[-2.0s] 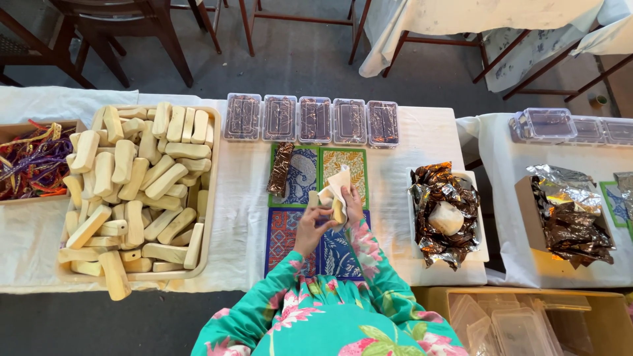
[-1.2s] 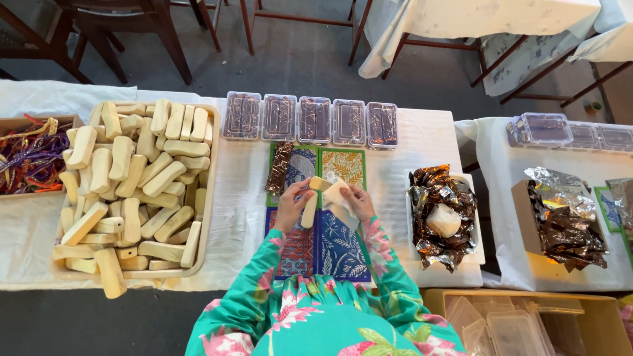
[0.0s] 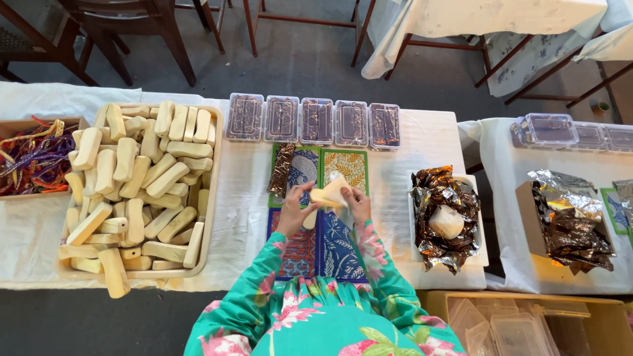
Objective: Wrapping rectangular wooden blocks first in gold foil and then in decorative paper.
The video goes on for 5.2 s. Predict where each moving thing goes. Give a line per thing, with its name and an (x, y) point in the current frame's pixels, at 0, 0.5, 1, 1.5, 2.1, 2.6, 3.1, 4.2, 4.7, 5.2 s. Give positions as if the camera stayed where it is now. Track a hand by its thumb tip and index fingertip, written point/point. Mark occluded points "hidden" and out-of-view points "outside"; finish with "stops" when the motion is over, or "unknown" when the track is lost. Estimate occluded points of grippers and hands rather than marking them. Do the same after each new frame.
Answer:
yellowish wooden block: (324, 198) (351, 204) (337, 203) (322, 202) (343, 208) (322, 200) (336, 208) (336, 201) (337, 201) (338, 196)
white wiping cloth: (335, 191) (351, 181) (320, 198) (332, 192) (342, 184) (327, 202) (371, 196) (245, 197) (234, 191) (231, 198)
left hand: (321, 206)/(312, 182) (345, 231)/(348, 219) (326, 216)/(308, 182) (318, 206)/(312, 189) (341, 228)/(330, 208) (330, 210)/(305, 185) (323, 208)/(319, 206) (243, 219)/(247, 205) (245, 207)/(232, 195) (325, 222)/(317, 202)
right hand: (343, 189)/(341, 188) (361, 181)/(360, 179) (323, 200)/(323, 190) (341, 192)/(338, 191) (355, 184)/(354, 180) (334, 203)/(329, 199) (375, 197)/(383, 190) (328, 214)/(336, 199) (328, 216)/(337, 199) (336, 214)/(340, 194)

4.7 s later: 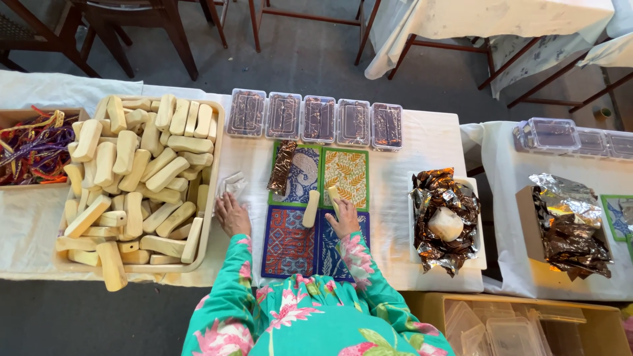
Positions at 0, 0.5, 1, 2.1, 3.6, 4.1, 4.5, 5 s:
yellowish wooden block: (335, 200) (336, 195) (343, 193) (333, 202) (321, 209) (321, 212) stops
left hand: (242, 204)/(230, 192) (323, 220)/(315, 200) (314, 203)/(308, 187) (314, 199)/(313, 192) (309, 214)/(305, 192) (309, 216)/(311, 201) stops
right hand: (326, 215)/(335, 198) (334, 213)/(338, 193) (351, 193)/(342, 188) (335, 196)/(331, 195) (326, 212)/(329, 193) (328, 215)/(325, 199) stops

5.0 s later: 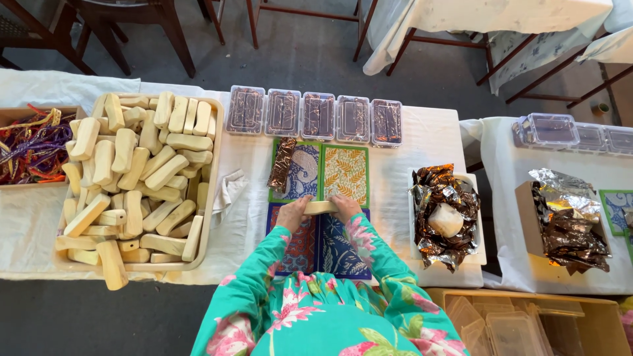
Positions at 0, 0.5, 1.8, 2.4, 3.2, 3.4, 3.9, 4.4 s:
gold and silver foil sheet: hidden hidden (436, 185) (418, 150) (337, 176) (334, 175) (331, 183) (324, 202)
left hand: (311, 217)/(311, 196) (303, 214)/(310, 198) (305, 215)/(312, 200) (309, 218)/(312, 198) (320, 176)/(316, 171) (322, 178)/(314, 175) (324, 181)/(318, 181) (315, 170)/(315, 166)
right hand: (331, 215)/(329, 200) (328, 216)/(325, 196) (430, 195)/(433, 188) (437, 147)/(442, 145) (363, 173)/(367, 171) (370, 170)/(358, 167) (344, 184)/(348, 164) (339, 191)/(344, 164)

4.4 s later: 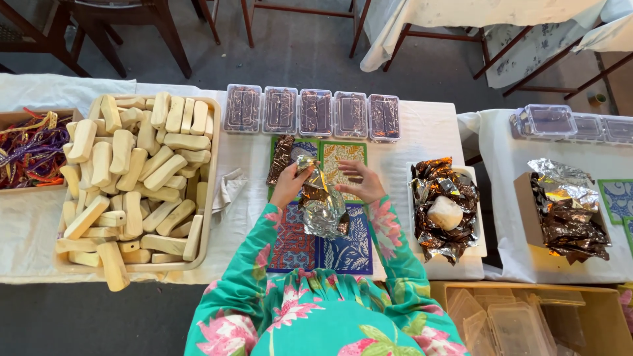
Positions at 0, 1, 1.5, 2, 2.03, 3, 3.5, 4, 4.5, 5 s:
gold and silver foil sheet: (320, 199) (326, 179) (332, 187) (324, 180) (323, 176) (319, 177) (318, 183) (333, 164) (329, 168) (325, 179)
left hand: (311, 167)/(311, 163) (304, 163)/(305, 163) (312, 168)/(306, 164) (307, 176)/(310, 164) (306, 174)/(307, 161) (305, 140)/(300, 137) (319, 133)/(314, 129) (310, 168)/(294, 158) (307, 181)/(308, 176) (306, 194)/(301, 170)
right hand: (335, 187)/(340, 160) (347, 168)/(343, 156) (337, 164)/(351, 130) (336, 140)/(353, 117) (337, 143)/(359, 120) (346, 178)/(346, 155) (344, 182)/(343, 160) (356, 169)/(362, 148) (348, 180)/(359, 150) (349, 206)/(356, 159)

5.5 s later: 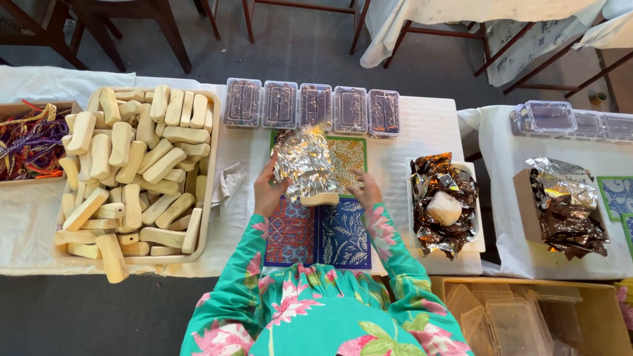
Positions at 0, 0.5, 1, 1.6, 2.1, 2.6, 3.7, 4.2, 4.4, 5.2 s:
yellowish wooden block: (319, 204) (341, 188) (362, 173) (320, 207) (322, 211) (320, 212) (321, 205) stops
pale wooden block: (319, 199) (344, 185) (369, 171) (322, 200) (324, 205) (320, 204) (321, 197) stops
gold and silver foil sheet: (310, 164) (310, 164) (322, 186) (321, 180) stops
left hand: (291, 180)/(274, 151) (294, 184)/(279, 154) (306, 207)/(299, 179) (307, 210)/(307, 191) (316, 214)/(322, 198) (317, 218)/(319, 196) (307, 215)/(307, 184) (307, 214)/(304, 204) (300, 218)/(297, 213) (307, 215)/(309, 210)
right hand: (347, 189)/(355, 165) (321, 205)/(317, 191) (361, 183)/(373, 167) (328, 215)/(329, 195) (326, 217)/(324, 200) (329, 220)/(325, 199) (328, 213)/(328, 191) stops

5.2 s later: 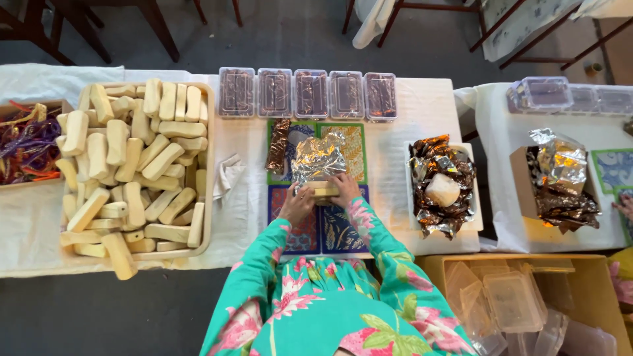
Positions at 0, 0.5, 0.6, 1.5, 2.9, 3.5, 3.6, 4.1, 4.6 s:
left hand: (310, 202)/(312, 197) (319, 205)/(318, 189) (315, 202)/(317, 189) (311, 198)/(310, 192) (306, 176)/(304, 172) (319, 182)/(319, 170) (320, 182)/(319, 170) (311, 183)/(317, 165) (306, 187)/(303, 166)
right hand: (330, 199)/(328, 177) (330, 200)/(328, 178) (330, 201)/(329, 182) (335, 197)/(327, 178) (330, 175)/(329, 172) (348, 163)/(352, 159) (344, 158)/(354, 152) (327, 187)/(321, 164) (327, 188)/(320, 165)

